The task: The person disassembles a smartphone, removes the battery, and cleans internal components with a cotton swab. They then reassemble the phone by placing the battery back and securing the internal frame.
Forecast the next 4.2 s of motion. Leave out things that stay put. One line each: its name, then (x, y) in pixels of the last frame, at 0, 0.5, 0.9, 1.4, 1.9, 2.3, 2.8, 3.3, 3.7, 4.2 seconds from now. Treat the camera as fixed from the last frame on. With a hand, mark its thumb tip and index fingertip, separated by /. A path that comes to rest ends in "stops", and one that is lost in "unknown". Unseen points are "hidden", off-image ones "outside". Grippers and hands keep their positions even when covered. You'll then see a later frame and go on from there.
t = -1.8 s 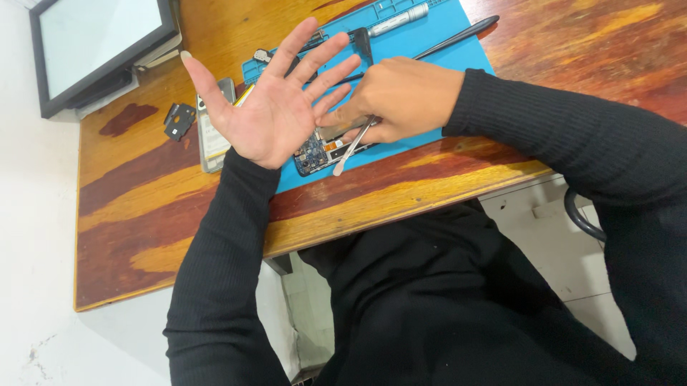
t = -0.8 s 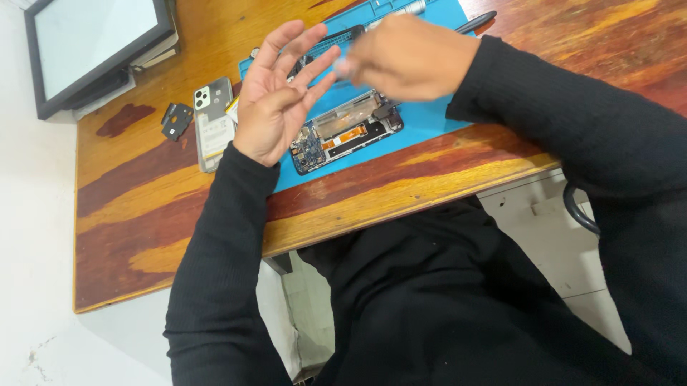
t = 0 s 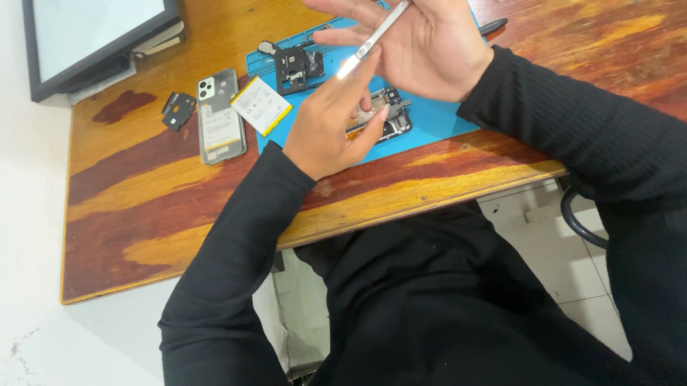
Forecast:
metal pry tool: (382, 30) (388, 32) (437, 25) (444, 29) (414, 46) (412, 49) (422, 44) (434, 40) (426, 52) (420, 59)
left hand: (381, 114)/(377, 47) (381, 114)/(381, 50) (377, 112)/(388, 67) (370, 113)/(386, 66) (384, 118)/(385, 59) (392, 121)/(392, 71) (385, 127)/(403, 73) (387, 126)/(400, 83) (385, 127)/(394, 97) (389, 129)/(396, 99)
right hand: outside outside outside outside outside outside outside outside outside/(334, 8) outside/(333, 26)

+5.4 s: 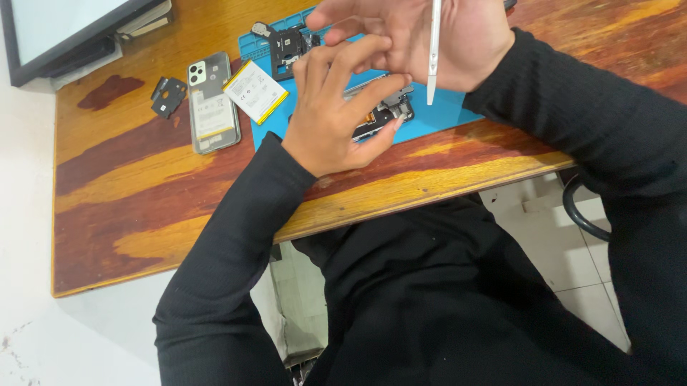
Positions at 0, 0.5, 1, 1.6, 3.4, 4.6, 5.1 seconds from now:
metal pry tool: (435, 39) (442, 37) (443, 33) (447, 32) (397, 27) (410, 65) (408, 66)
left hand: (389, 123)/(398, 87) (393, 121)/(401, 80) (393, 124)/(395, 80) (367, 110)/(366, 56) (374, 113)/(379, 95) (378, 130)/(392, 112) (378, 129)/(377, 117)
right hand: outside outside/(353, 21) outside/(366, 13) outside/(363, 5) (385, 27)/(388, 19) (400, 86)/(414, 69) (402, 86)/(417, 74)

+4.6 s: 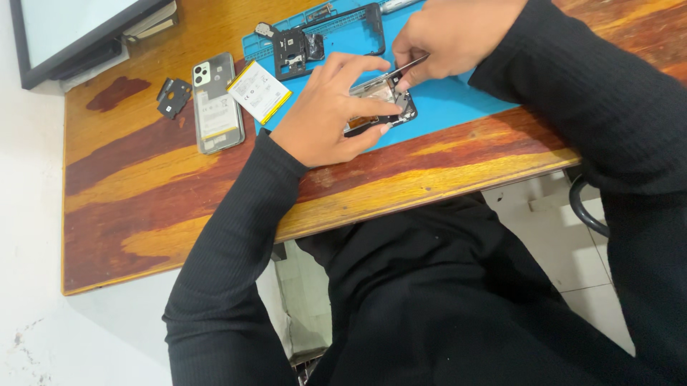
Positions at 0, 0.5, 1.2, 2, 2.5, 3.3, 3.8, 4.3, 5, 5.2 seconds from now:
left hand: (380, 129)/(395, 111) (380, 127)/(380, 116) (382, 137)/(394, 116) (391, 145)/(410, 120) (390, 142)/(409, 117) (391, 143)/(409, 107) (393, 156)/(406, 120) (399, 160)/(404, 117) (401, 169)/(406, 111) (396, 194)/(407, 115)
right hand: (403, 85)/(417, 67) (406, 84)/(420, 72) (395, 91)/(415, 74) (408, 92)/(420, 66) (402, 103)/(417, 73) (402, 104)/(415, 70) (398, 96)/(415, 71) (403, 73)/(414, 69) (409, 88)/(425, 67) (409, 98)/(423, 61)

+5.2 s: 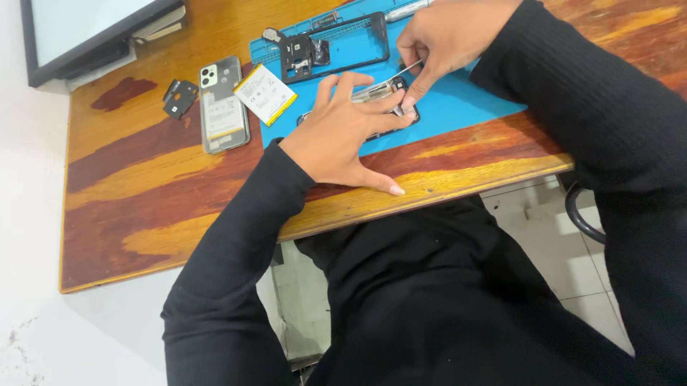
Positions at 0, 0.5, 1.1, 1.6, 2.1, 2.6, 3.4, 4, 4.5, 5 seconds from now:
metal pry tool: (408, 69) (409, 73) (416, 73) (414, 76) (441, 3) (443, 19) (437, 19) stops
white battery with yellow edges: (265, 94) (265, 94) (265, 94) (265, 94) (274, 94) (272, 91) (280, 63) (341, 67) (373, 12) (361, 75)
left hand: (397, 197)/(409, 120) (400, 159)/(407, 118) (398, 162)/(404, 111) (382, 139)/(371, 108) (281, 63)/(266, 52) (293, 112)/(262, 63) (274, 48)/(257, 5) (342, 56)/(339, 38) (349, 92)/(332, 105) (360, 147)/(348, 124)
right hand: (410, 104)/(424, 69) (407, 110)/(421, 75) (403, 105)/(420, 76) (417, 83)/(433, 72) (443, 11)/outside (446, 21)/outside (442, 26)/(445, 9) (380, 98)/(354, 9) (389, 53)/outside (389, 92)/(379, 77)

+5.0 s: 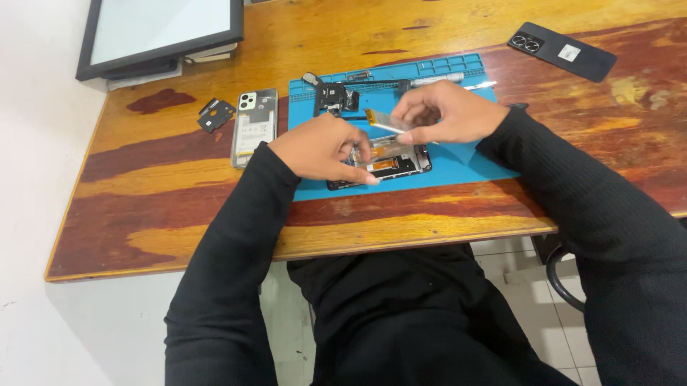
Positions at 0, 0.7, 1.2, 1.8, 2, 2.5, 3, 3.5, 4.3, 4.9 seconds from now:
metal pry tool: (464, 88) (464, 88) (464, 88) (464, 88) (464, 88) (457, 92) (418, 75) (405, 118) (418, 118) (417, 119)
white battery with yellow edges: (393, 123) (397, 144) (428, 82) (429, 111) stops
left hand: (371, 185)/(361, 165) (370, 195)/(365, 170) (382, 181)/(368, 173) (367, 180)/(365, 174) (367, 183)/(371, 172) (365, 181)/(367, 174) (367, 174)/(376, 165) (383, 186)/(388, 164) (392, 187)/(394, 178) (397, 188)/(394, 181)
right hand: (402, 143)/(395, 129) (398, 150)/(391, 153) (432, 107)/(442, 83) (438, 135)/(439, 97) (449, 97)/(444, 85) (459, 91)/(460, 88) (419, 90)/(413, 84) (402, 119)/(400, 108) (408, 116)/(405, 110) (411, 118)/(406, 110)

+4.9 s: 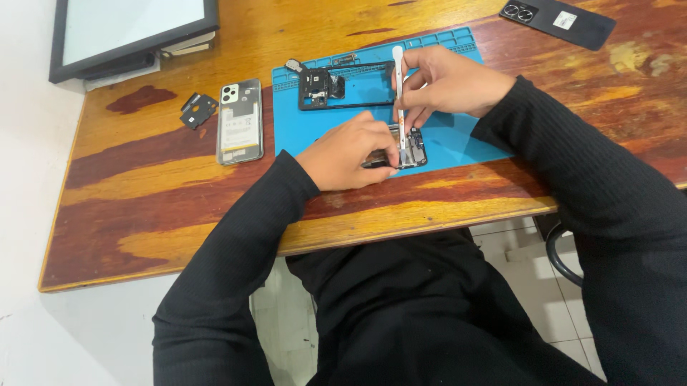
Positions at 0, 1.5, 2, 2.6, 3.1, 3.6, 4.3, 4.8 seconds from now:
metal pry tool: (400, 105) (395, 101) (390, 104) (445, 61) (446, 61) (411, 104) (403, 119) (407, 117)
white battery with yellow edges: (418, 93) (418, 93) (418, 93) (428, 94) (419, 91) (387, 136) (382, 149) (381, 151)
left hand: (391, 175)/(387, 167) (367, 174)/(357, 164) (365, 176)/(368, 161) (366, 175)/(358, 166) (364, 176)/(363, 169) (360, 180)/(362, 170) (346, 180)/(333, 147) (344, 186)/(349, 131)
right hand: (402, 101)/(396, 93) (394, 105)/(390, 94) (390, 104)/(386, 94) (428, 94)/(434, 68) (425, 85)/(430, 75) (390, 129)/(388, 123) (384, 144)/(378, 128) (389, 149)/(385, 128)

